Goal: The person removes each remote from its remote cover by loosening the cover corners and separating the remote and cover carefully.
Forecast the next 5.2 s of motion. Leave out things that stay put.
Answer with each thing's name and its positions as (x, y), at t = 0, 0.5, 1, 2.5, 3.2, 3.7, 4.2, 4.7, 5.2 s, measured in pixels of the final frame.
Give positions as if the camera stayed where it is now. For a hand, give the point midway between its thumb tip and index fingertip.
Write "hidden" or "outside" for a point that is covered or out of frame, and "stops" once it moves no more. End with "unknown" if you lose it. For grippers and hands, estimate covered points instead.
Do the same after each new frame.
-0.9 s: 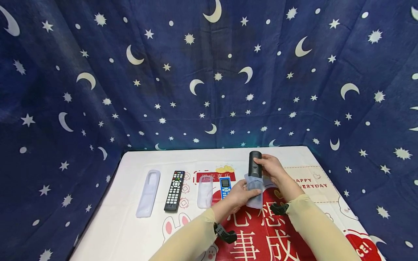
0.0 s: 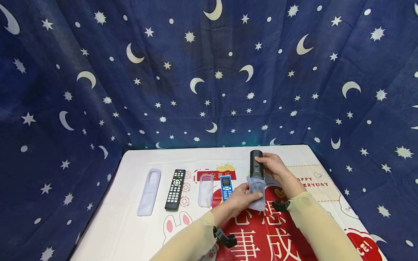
black remote control: (257, 173) (267, 168) (257, 170) (256, 173) (256, 173) (257, 173) (255, 172) stops
long translucent remote cover: (257, 194) (266, 188) (257, 191) (257, 196) stops
right hand: (259, 156) (269, 150) (258, 153) stops

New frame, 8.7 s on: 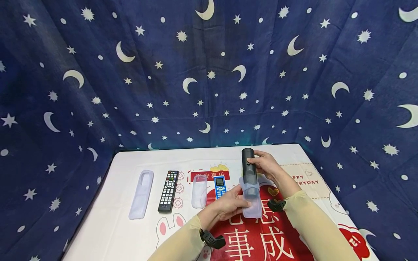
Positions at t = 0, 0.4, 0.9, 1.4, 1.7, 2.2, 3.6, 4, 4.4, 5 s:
black remote control: (250, 173) (250, 172) (249, 169) (249, 170) (249, 169) (250, 170) (249, 169) (250, 169) (251, 170) (261, 156)
long translucent remote cover: (252, 199) (253, 202) (250, 201) (250, 202) (251, 203) (252, 205) (247, 207) stops
left hand: (253, 194) (254, 196) (251, 194) (252, 193) (253, 194) (254, 195) (249, 194) (250, 194) (252, 196) (250, 202)
right hand: (251, 156) (252, 156) (252, 155) (251, 156) (251, 157) (251, 157) (252, 157) (252, 158) (253, 161) (267, 148)

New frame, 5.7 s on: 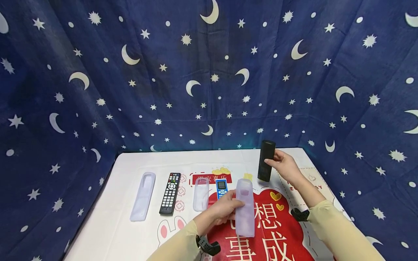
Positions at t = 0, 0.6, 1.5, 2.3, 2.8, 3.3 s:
black remote control: (266, 161) (264, 167) (268, 188) (270, 191) stops
long translucent remote cover: (245, 207) (243, 202) (243, 202) (247, 196) (251, 193) (252, 192)
left hand: (245, 199) (242, 194) (243, 194) (245, 189) (249, 186) (251, 187)
right hand: (269, 156) (267, 168) (275, 192) (278, 195) stops

